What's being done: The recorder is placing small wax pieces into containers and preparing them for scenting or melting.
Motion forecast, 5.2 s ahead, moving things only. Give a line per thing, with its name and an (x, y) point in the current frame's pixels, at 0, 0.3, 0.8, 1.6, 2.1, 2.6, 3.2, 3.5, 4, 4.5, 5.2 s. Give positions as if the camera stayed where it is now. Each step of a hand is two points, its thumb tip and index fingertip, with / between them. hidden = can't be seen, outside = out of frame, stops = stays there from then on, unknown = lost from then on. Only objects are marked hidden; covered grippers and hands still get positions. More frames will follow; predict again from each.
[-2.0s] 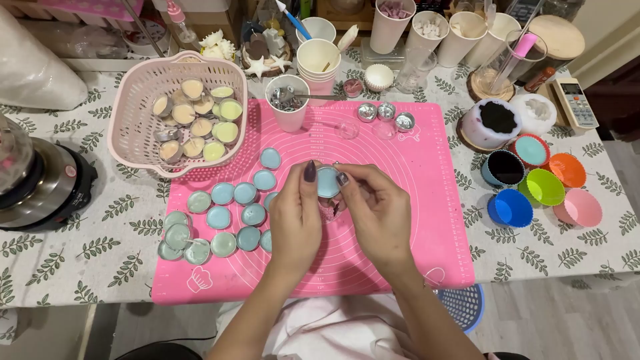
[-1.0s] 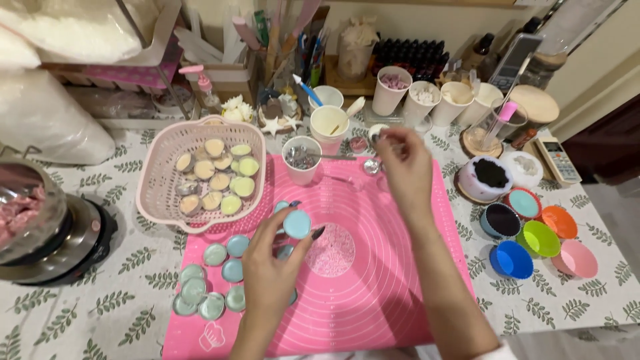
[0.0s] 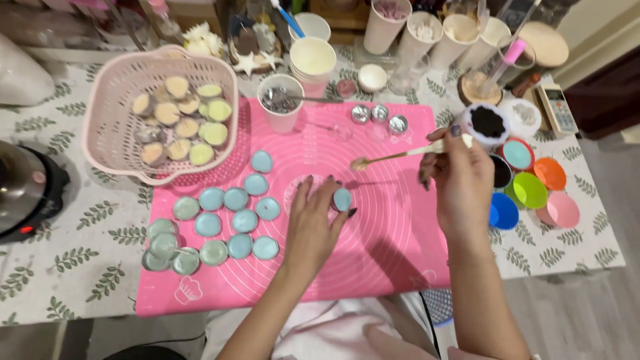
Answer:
gold spoon with white handle: (410, 153) (389, 177) (372, 126) (239, 98) (245, 119) (275, 116) (264, 117) (263, 113) (264, 120) (268, 119) (262, 119)
small blue spatula with white tip: (284, 10) (284, 10) (284, 10) (284, 10) outside (351, 34) (319, 130) (314, 124) (309, 121) (309, 134) (306, 127)
left hand: (346, 212)/(335, 186) (347, 210)/(336, 183) (288, 181)/(277, 152) (250, 114)/(265, 101) (246, 127)/(269, 120) (276, 139)/(293, 135) (261, 139)/(270, 135) (263, 137)/(263, 129) (255, 137)/(259, 136) (260, 137)/(263, 134) (254, 136)/(258, 138)
right hand: (454, 135)/(437, 139) (406, 162)/(396, 166) (405, 152)/(397, 145) (282, 120)/(274, 127) (284, 7)/outside (392, 40)/(380, 49) (335, 150)/(328, 128) (332, 148)/(326, 130) (321, 147)/(316, 122) (315, 147)/(310, 126) (310, 139)/(306, 118)

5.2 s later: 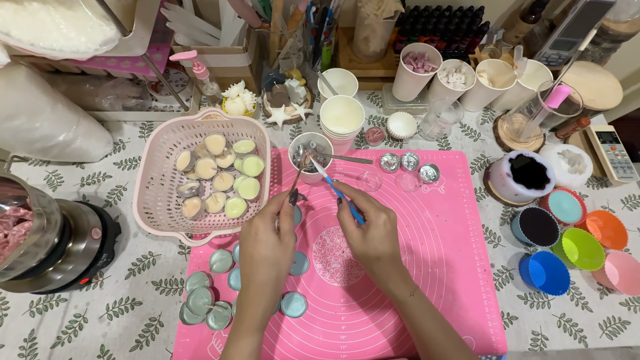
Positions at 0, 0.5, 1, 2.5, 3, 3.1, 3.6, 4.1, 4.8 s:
small blue spatula with white tip: (338, 191) (335, 192) (335, 191) (342, 182) (337, 183) (334, 184) (328, 173) (333, 170) (335, 167)
left hand: (287, 203)/(291, 201) (286, 202)/(291, 196) (287, 202)/(292, 198) (287, 200)/(301, 200) (292, 201)/(311, 202) (291, 200)/(308, 201) (287, 202)/(304, 203) (279, 202)/(286, 206) (283, 205)/(290, 208)
right hand: (341, 203)/(338, 182) (340, 204)/(335, 181) (338, 201)/(333, 180) (354, 196)/(349, 176) (351, 201)/(341, 177) (348, 203)/(337, 179) (345, 192)/(333, 170) (349, 188)/(337, 167) (352, 185)/(340, 165)

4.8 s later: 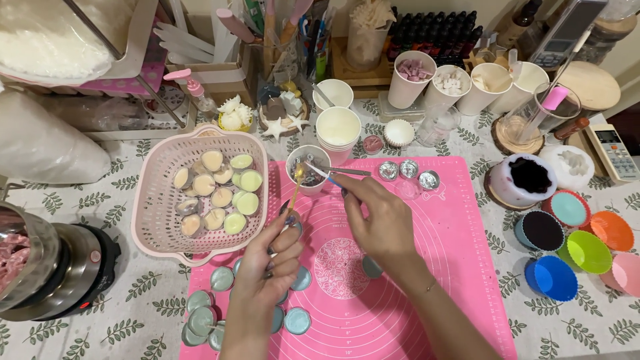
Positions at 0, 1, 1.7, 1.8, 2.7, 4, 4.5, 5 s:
small blue spatula with white tip: (331, 180) (329, 180) (325, 189) (329, 180) (344, 184) (325, 187) stops
left hand: (282, 218)/(289, 221) (285, 216)/(294, 224) (284, 214)/(287, 216) (283, 212)/(289, 214) (286, 213)/(287, 209) (289, 211)/(287, 206) stops
right hand: (350, 195)/(337, 176) (351, 197)/(336, 179) (349, 205)/(334, 185) (351, 199)/(339, 178) (356, 196)/(345, 174) (339, 203)/(329, 184) (337, 203)/(327, 183) (337, 196)/(329, 177)

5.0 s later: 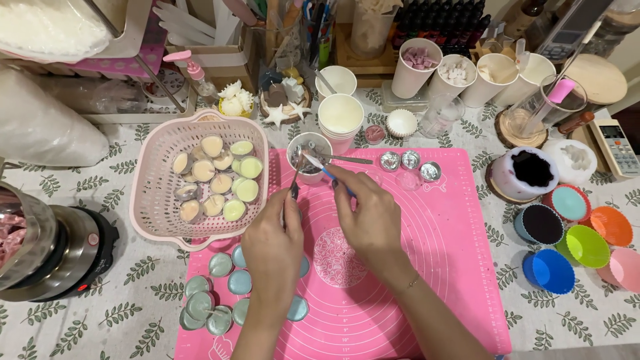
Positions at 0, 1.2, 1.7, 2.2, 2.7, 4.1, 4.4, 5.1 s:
gold spoon with white handle: (295, 180) (278, 135) (279, 175) (289, 176) (275, 177) (270, 162) (273, 197) (364, 256)
small blue spatula with white tip: (328, 173) (338, 193) (337, 192) (324, 193) (320, 185) (368, 132) (366, 125) (361, 110)
left hand: (289, 198)/(288, 192) (282, 157)/(278, 147) (302, 184)/(298, 170) (312, 186)/(312, 183) (299, 190)/(298, 178) (274, 179)/(280, 176) (261, 217)/(293, 221) (379, 274)/(388, 254)
right hand: (338, 186)/(331, 167) (356, 205)/(343, 195) (347, 206)/(340, 191) (327, 206)/(324, 194) (328, 200)/(324, 182) (378, 143)/(366, 124) (345, 116)/(336, 105) (411, 298)/(406, 269)

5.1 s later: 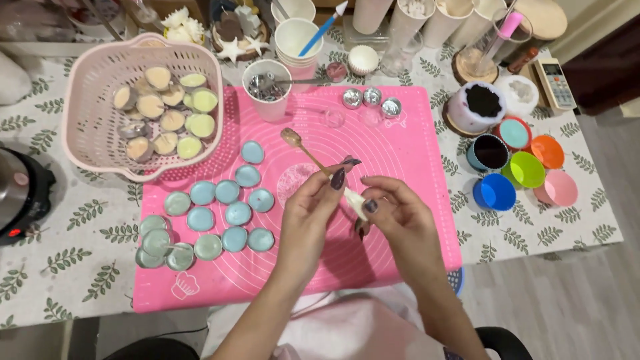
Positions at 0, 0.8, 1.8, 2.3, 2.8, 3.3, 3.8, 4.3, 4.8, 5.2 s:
blue wax tealight in metal tin: (333, 186) (339, 186) (339, 179) (342, 172) (322, 158) (317, 170) (319, 172) (330, 171) (325, 176) (325, 176)
gold spoon with white handle: (325, 171) (368, 182) (353, 169) (372, 159) (354, 170) (362, 165) (368, 161) (363, 161) (355, 160) (355, 169)
left hand: (339, 183)/(348, 168) (348, 203)/(321, 162) (341, 189)/(320, 156) (345, 186)/(320, 152) (312, 160)/(316, 145) (307, 168)/(316, 155) (305, 171)/(319, 163) (321, 167)/(322, 154) (318, 54)/outside (307, 59)/outside
right hand: (368, 206)/(364, 182) (383, 178)/(376, 177) (351, 160)/(350, 168) (394, 144)/(381, 150) (366, 168)/(357, 165) (388, 159)/(373, 158) (407, 147)/(386, 154) (381, 152)/(370, 155) (360, 161)/(359, 140) (361, 168)/(353, 159)

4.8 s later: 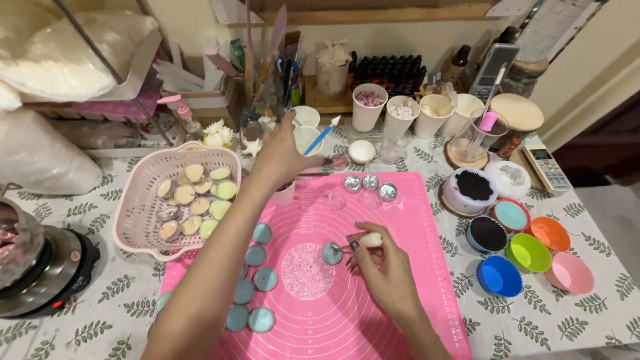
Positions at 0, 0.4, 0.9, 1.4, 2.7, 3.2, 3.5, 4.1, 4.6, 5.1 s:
gold spoon with white handle: (356, 244) (356, 253) (354, 256) (353, 256) (375, 259) (374, 270) (376, 264) stops
stack of empty paper cups: (307, 145) (306, 149) (304, 144) (308, 149) (311, 156) (309, 154) (309, 154) (309, 148) (319, 159) (314, 152)
paper cup of metal wick tabs: (283, 190) (283, 190) (283, 190) (283, 190) (283, 190) (283, 190) (283, 190) (264, 167) (324, 71) (328, 109)
left hand: (319, 159)/(291, 109) (312, 161)/(287, 111) (312, 153)/(284, 118) (314, 157)/(285, 126) (311, 163)/(284, 123) (302, 173)/(278, 133) (304, 174)/(284, 128) (270, 188)/(264, 148) (334, 93)/(322, 57) (331, 132)/(333, 96)
right hand: (357, 246)/(357, 226) (359, 252)/(352, 244) (356, 258)/(350, 250) (355, 261)/(349, 254) (404, 254)/(386, 255) (387, 279)/(392, 267) (368, 216)/(379, 197) (322, 166)/(305, 122) (338, 175)/(313, 136) (334, 166)/(308, 127)

